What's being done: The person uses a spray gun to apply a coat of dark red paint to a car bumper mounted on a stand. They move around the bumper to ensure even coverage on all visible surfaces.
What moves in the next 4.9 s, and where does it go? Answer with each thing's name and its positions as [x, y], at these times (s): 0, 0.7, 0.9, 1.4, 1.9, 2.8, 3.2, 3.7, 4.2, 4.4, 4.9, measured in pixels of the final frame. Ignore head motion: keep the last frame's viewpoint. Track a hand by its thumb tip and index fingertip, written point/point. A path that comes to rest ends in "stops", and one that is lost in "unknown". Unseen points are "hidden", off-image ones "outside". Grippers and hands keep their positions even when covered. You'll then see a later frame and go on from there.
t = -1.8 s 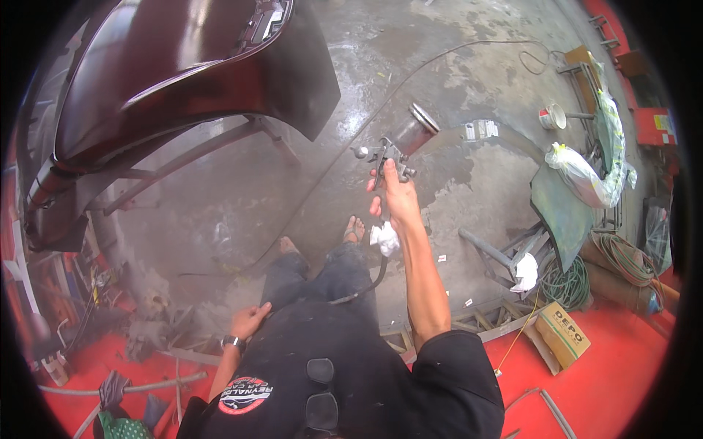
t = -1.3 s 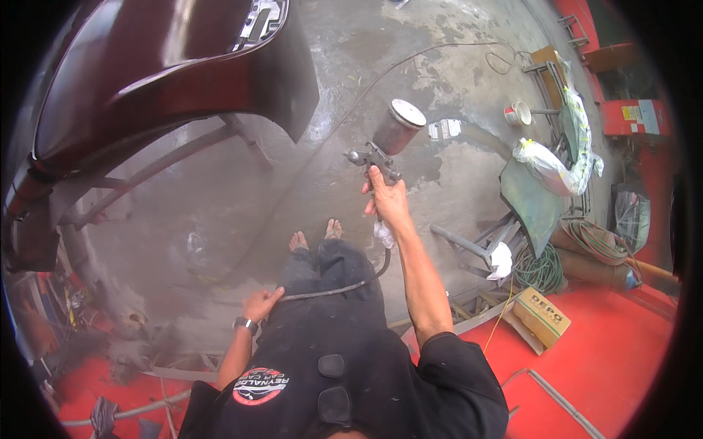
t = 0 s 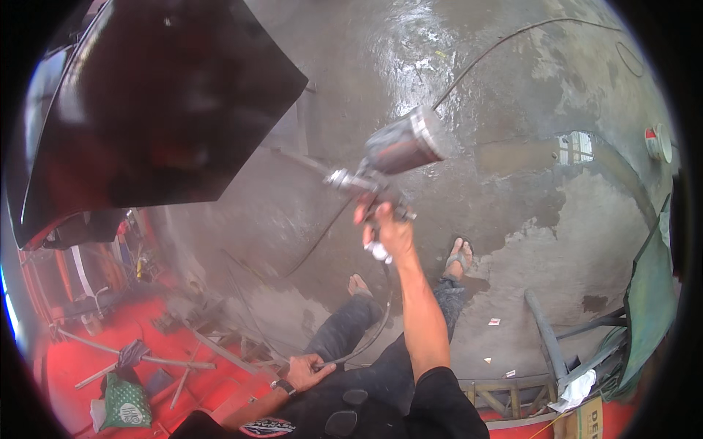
metal paint spray gun: [381, 176] [400, 5] outside outside [282, 4] [248, 10] outside outside outside outside [276, 323]
gray air hose: [360, 350] [492, 368] [547, 372] [591, 277] [572, 129] [549, 93] [552, 79] [610, 72] hidden hidden [538, 416]
left hand: [333, 367]/[322, 369] [412, 351]/[391, 363] [434, 337]/[409, 359] [505, 292]/[477, 322] [564, 169]/[551, 197] [549, 127]/[538, 151] [553, 118]/[542, 142] [572, 125]/[582, 170] [622, 220]/[616, 278] [594, 299]/[575, 338] [522, 411]/[508, 414]
right hand: [384, 204]/[361, 199] [400, 21]/[399, 61] outside/[398, 5] outside/[345, 1] outside/[323, 28] outside/[278, 28] outside outside outside/[428, 18] [404, 12]/[418, 42] [286, 406]/[338, 335]

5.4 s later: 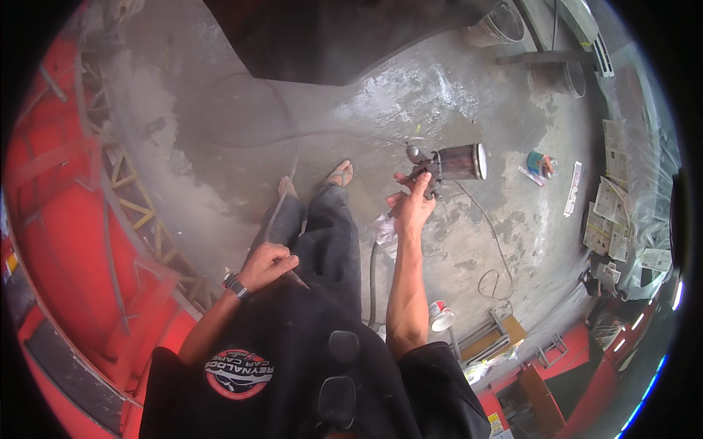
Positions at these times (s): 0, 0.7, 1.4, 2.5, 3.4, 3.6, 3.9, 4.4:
metal paint spray gun: [434, 168] [327, 167] [420, 166] [425, 149] [451, 152] [421, 135] [327, 113] [461, 148]
gray air hose: [302, 283] [250, 281] [248, 279] [254, 275] stops
left hand: [297, 261]/[276, 267] [256, 258]/[232, 255] [258, 262]/[239, 262] [265, 262]/[243, 261] stops
right hand: [430, 173]/[412, 174] [314, 197]/[304, 174] [413, 176]/[389, 171] [418, 165]/[390, 159] [447, 158]/[423, 157] [399, 167]/[381, 144] [299, 177]/[288, 141] [463, 147]/[438, 146]

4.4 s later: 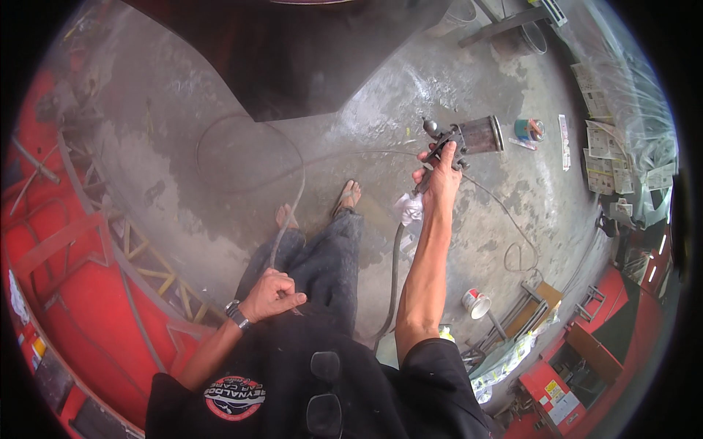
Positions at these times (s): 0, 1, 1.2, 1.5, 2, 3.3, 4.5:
metal paint spray gun: [454, 143] [433, 183] [436, 159] [446, 114] [482, 123] [505, 96] [510, 62]
gray air hose: [299, 313] [310, 313] [318, 310] [361, 323] [323, 311] [392, 332] [385, 334]
left hand: [306, 298]/[284, 301] [318, 297]/[295, 299] [325, 297]/[303, 297] [326, 292]/[304, 294] [329, 293]/[305, 295] [336, 293]/[312, 292] [330, 313]/[305, 295]
right hand: [455, 142]/[432, 147] [454, 249]/[392, 199] [460, 197]/[402, 172] [449, 124]/[422, 127] [492, 143]/[442, 139] [515, 118]/[462, 112] [507, 59]/[475, 66]

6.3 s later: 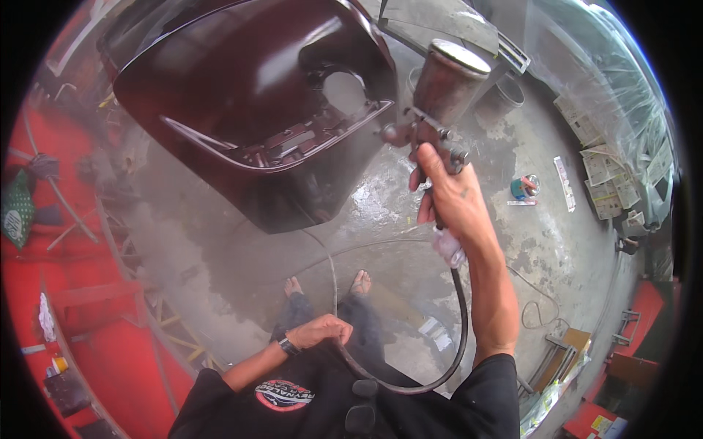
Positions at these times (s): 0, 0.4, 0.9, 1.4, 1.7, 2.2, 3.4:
metal paint spray gun: [434, 121] [336, 137] [425, 129] [428, 190] [427, 210] [418, 181] [401, 210]
gray air hose: [401, 390] [373, 399] [367, 415] [309, 416] [309, 411] [308, 410] [231, 394]
left hand: [337, 329]/[338, 346] [314, 332]/[318, 348] [317, 329]/[312, 344] [268, 348]/[275, 342] [265, 343]/[271, 335] [259, 338]/[263, 335] [215, 306]/[223, 310]
right hand: [422, 146]/[413, 166] [340, 172]/[331, 172] [419, 152]/[413, 169] [434, 213]/[401, 189] [431, 227]/[396, 210] [415, 198]/[393, 198] [386, 213]/[385, 226]

